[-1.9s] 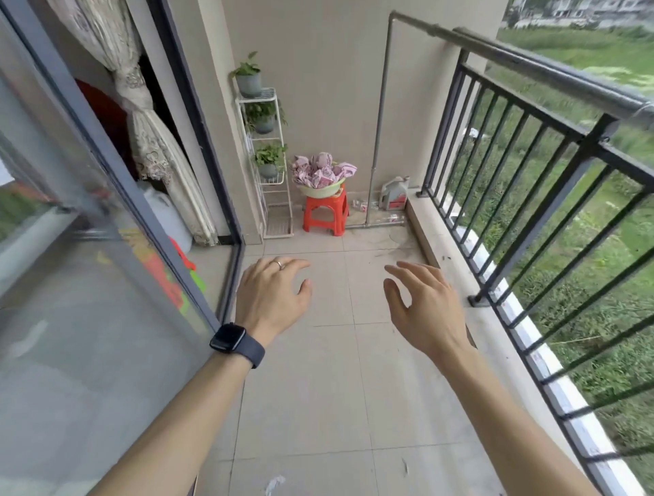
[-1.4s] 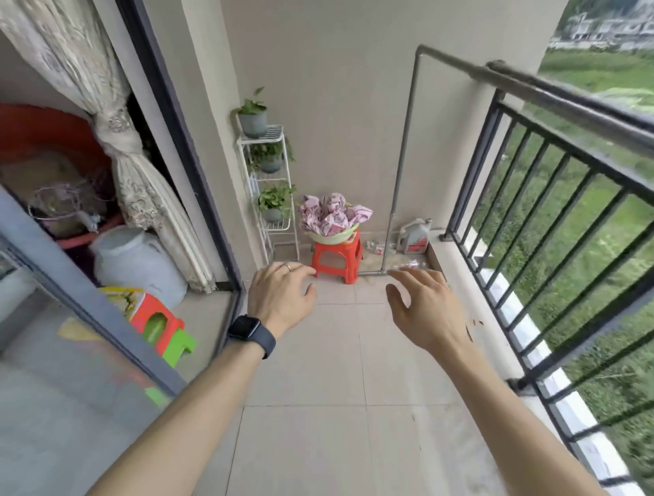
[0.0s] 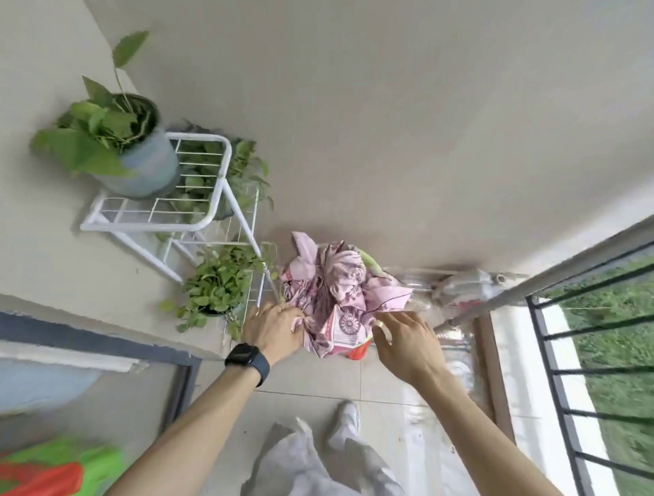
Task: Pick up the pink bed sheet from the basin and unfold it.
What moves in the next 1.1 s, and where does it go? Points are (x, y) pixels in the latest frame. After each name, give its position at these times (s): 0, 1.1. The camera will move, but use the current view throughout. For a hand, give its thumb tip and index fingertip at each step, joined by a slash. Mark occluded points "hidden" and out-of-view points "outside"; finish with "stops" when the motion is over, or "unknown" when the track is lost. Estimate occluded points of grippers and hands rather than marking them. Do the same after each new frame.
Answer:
pink patterned bed sheet: (337, 295) (337, 266)
left hand: (301, 322)/(303, 312) (341, 245)/(337, 234)
right hand: (377, 327)/(373, 317) (377, 251)/(372, 234)

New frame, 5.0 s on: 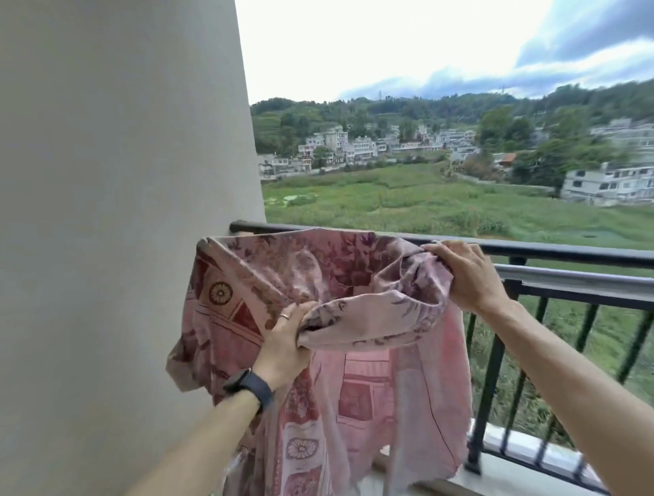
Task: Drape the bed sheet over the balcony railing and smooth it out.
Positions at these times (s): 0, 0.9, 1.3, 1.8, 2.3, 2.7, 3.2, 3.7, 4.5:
pink patterned bed sheet: (332, 358) (372, 334) (360, 318) (328, 334) (305, 345) (239, 321) (217, 317) (253, 352) (274, 341)
left hand: (308, 346)/(323, 305) (409, 259)/(400, 239) (375, 243)/(376, 246) (344, 293)/(341, 272) (250, 315)/(246, 299) (191, 318)/(185, 315) (184, 246)/(187, 247) (219, 271)/(223, 271) (248, 274)/(255, 269)
right hand: (438, 276)/(426, 247) (457, 236)/(453, 228) (458, 251)/(472, 251) (425, 308)/(433, 302) (273, 323)/(268, 316) (204, 273)/(209, 259) (235, 269)/(249, 281) (289, 284)/(304, 284) (328, 281)/(334, 281)

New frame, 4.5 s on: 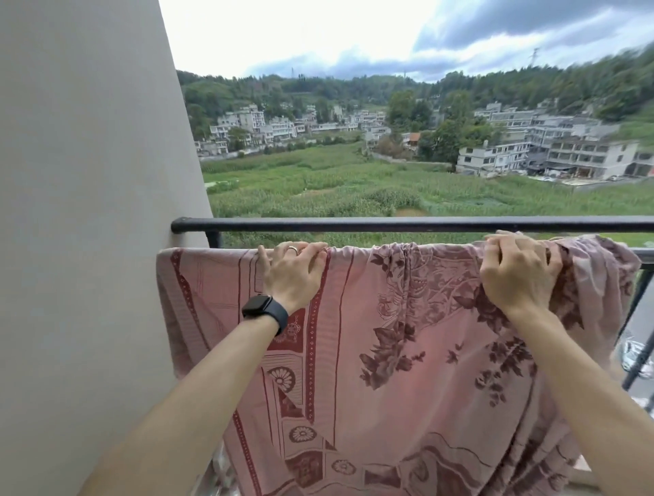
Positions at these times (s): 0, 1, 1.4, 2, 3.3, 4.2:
pink patterned bed sheet: (393, 363) (288, 336) (316, 352) (224, 328) (192, 313) (210, 334)
left hand: (323, 254)/(325, 245) (211, 254)/(217, 255) (236, 254)/(241, 240) (167, 298)/(158, 289) (148, 286)/(153, 289) (145, 280)/(156, 280)
right hand: (494, 244)/(488, 246) (285, 258)/(303, 260) (318, 261)/(324, 255) (129, 251)/(171, 271) (132, 260)/(154, 260) (129, 259)/(148, 245)

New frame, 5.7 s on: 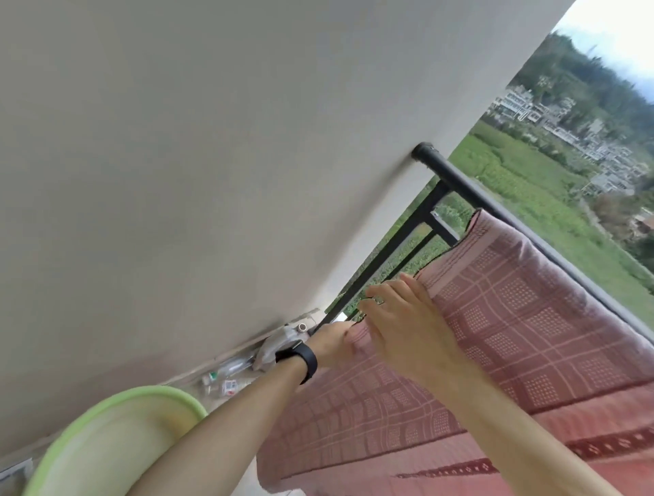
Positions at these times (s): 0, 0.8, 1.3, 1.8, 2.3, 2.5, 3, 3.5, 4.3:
pink patterned bed sheet: (480, 373) outside outside outside outside outside outside outside outside
left hand: (356, 348)/(356, 345) (503, 204)/(481, 209) (596, 278)/(527, 284) (547, 291)/(527, 263) (630, 262)/(553, 274) outside outside outside outside
right hand: (380, 319)/(371, 306) outside outside outside outside outside outside outside outside

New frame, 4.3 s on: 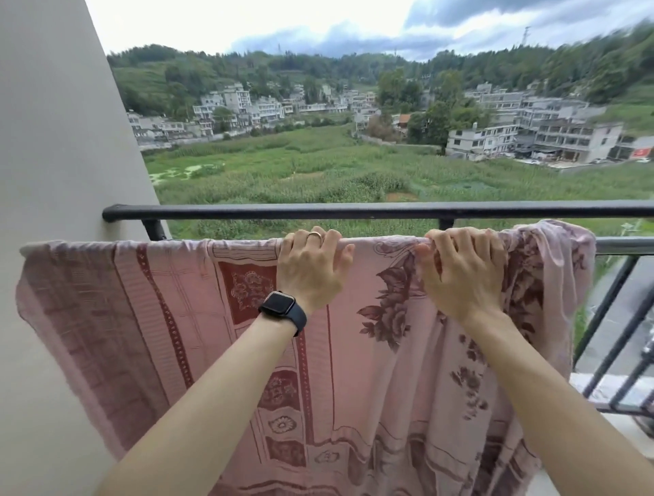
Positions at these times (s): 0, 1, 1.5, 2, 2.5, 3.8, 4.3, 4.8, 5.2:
pink patterned bed sheet: (327, 363) (348, 365) (282, 357) (279, 367) (242, 340) (305, 302) (305, 307) (304, 314) (291, 314)
left hand: (347, 248)/(333, 247) (273, 252)/(271, 232) (133, 249)/(135, 250) (136, 240)/(142, 241) (55, 224)/(75, 230) (326, 218)/(321, 215) (259, 203)/(257, 220) (306, 210)/(293, 224) (354, 204)/(345, 207)
right hand: (426, 246)/(430, 244) (360, 262)/(368, 245) (284, 249)/(297, 246) (356, 224)/(365, 239) (179, 237)/(197, 225) (436, 215)/(444, 208) (447, 204)/(452, 204) (499, 193)/(498, 212) (483, 213)/(494, 197)

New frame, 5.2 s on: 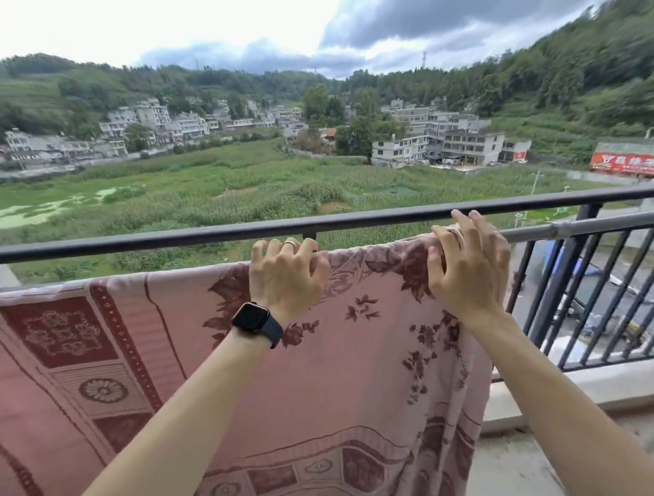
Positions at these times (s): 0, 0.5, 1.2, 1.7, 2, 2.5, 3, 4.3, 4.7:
pink patterned bed sheet: (266, 378) (239, 384) (256, 332) (211, 334) (167, 336) (116, 337) (49, 375) outside outside
left hand: (318, 255)/(306, 256) (256, 243)/(242, 271) (316, 229)/(291, 237) (213, 213)/(210, 214) (288, 197)/(273, 205) (196, 199)/(189, 192) (181, 201)/(178, 185) outside outside
right hand: (434, 251)/(440, 235) (448, 222)/(442, 229) (463, 199)/(463, 186) (401, 216)/(410, 213) (366, 189)/(360, 211) (405, 182)/(401, 194) (324, 210)/(317, 221) (64, 217)/(68, 200) outside

